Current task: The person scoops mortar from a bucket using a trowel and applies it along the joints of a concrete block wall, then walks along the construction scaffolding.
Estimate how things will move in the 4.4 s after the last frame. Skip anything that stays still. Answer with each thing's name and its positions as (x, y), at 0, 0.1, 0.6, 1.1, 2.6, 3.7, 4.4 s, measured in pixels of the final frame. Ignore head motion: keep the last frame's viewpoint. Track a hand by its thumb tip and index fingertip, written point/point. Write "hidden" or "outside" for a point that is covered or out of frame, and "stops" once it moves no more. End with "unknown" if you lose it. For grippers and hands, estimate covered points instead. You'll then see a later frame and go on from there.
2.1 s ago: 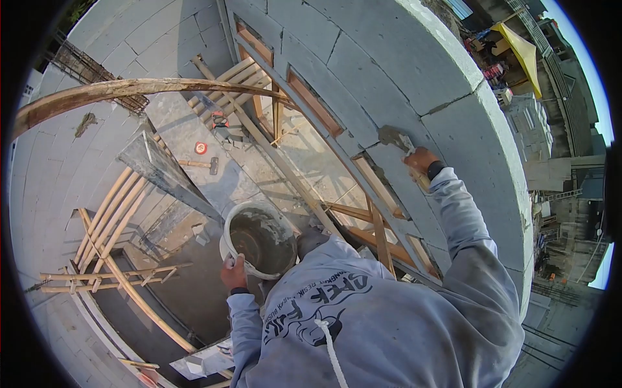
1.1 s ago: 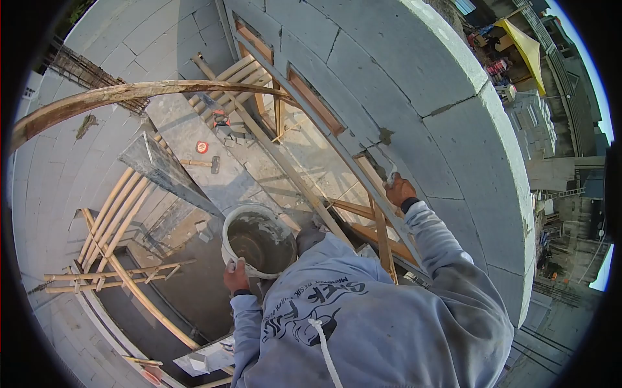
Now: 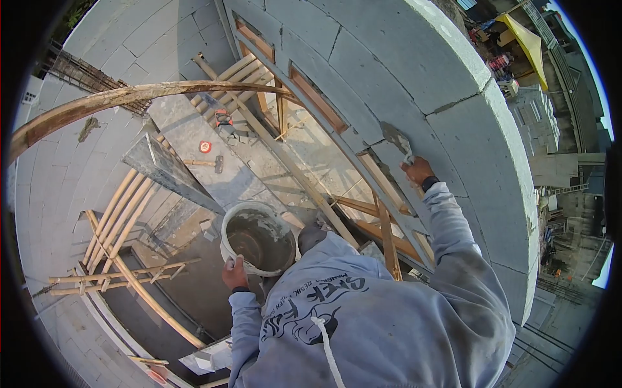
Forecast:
white mortar bucket: (259, 239) (257, 238) (255, 242) (231, 260) (250, 318) (301, 174) (295, 142)
masonry trowel: (401, 145) (403, 140) (397, 144) (286, 212) hidden (309, 171) (284, 153)
left hand: (239, 258)/(237, 258) (239, 257)/(237, 259) (232, 261)/(233, 259) (219, 291)/(219, 284) (246, 327)/(242, 323) (244, 271)/(245, 275) (237, 235)/(238, 241)
right hand: (401, 164)/(408, 166) (404, 161)/(411, 160) (396, 165)/(407, 161) (291, 229)/(291, 209) (230, 299)/(224, 293) (302, 188)/(309, 186) (307, 150)/(307, 153)

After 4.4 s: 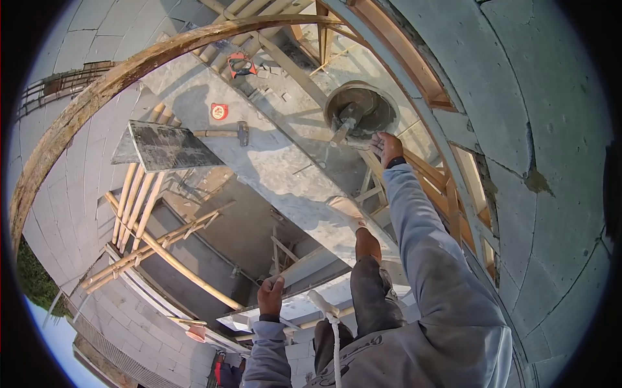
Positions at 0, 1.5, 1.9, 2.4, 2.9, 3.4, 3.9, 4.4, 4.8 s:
white mortar bucket: (361, 113) (374, 90) (374, 90) (374, 90) (374, 90) (374, 90) hidden hidden hidden
left hand: (279, 280)/(281, 280) (296, 253)/(296, 254) (265, 302)/(269, 297) (282, 323)/(284, 318) (290, 336)/(293, 330) (284, 341)/(286, 335) (294, 337)/(295, 332) (291, 336)/(294, 331) (293, 352)/(296, 343)
right hand: (381, 131)/(378, 132) (359, 173)/(367, 163) (343, 238)/(351, 226) (257, 370)/(248, 359) (350, 338)/(346, 327) (301, 386)/(294, 376) outside outside (305, 341)/(300, 323)

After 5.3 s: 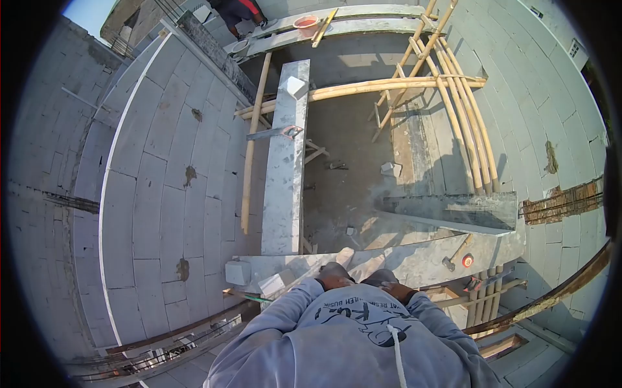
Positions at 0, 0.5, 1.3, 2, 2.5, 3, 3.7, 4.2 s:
left hand: (349, 283)/(348, 282) (335, 280)/(330, 279) (287, 269)/(285, 269) (282, 270)/(278, 269) (271, 248)/(271, 249) (245, 200)/(248, 204) (229, 152)/(230, 157) (232, 105)/(232, 108)
right hand: (380, 292)/(375, 289) (381, 280)/(390, 279) (338, 280)/(337, 274) (348, 261)/(359, 257) (311, 248)/(315, 245) (270, 210)/(266, 207) (242, 133)/(247, 138) (270, 85)/(278, 90)

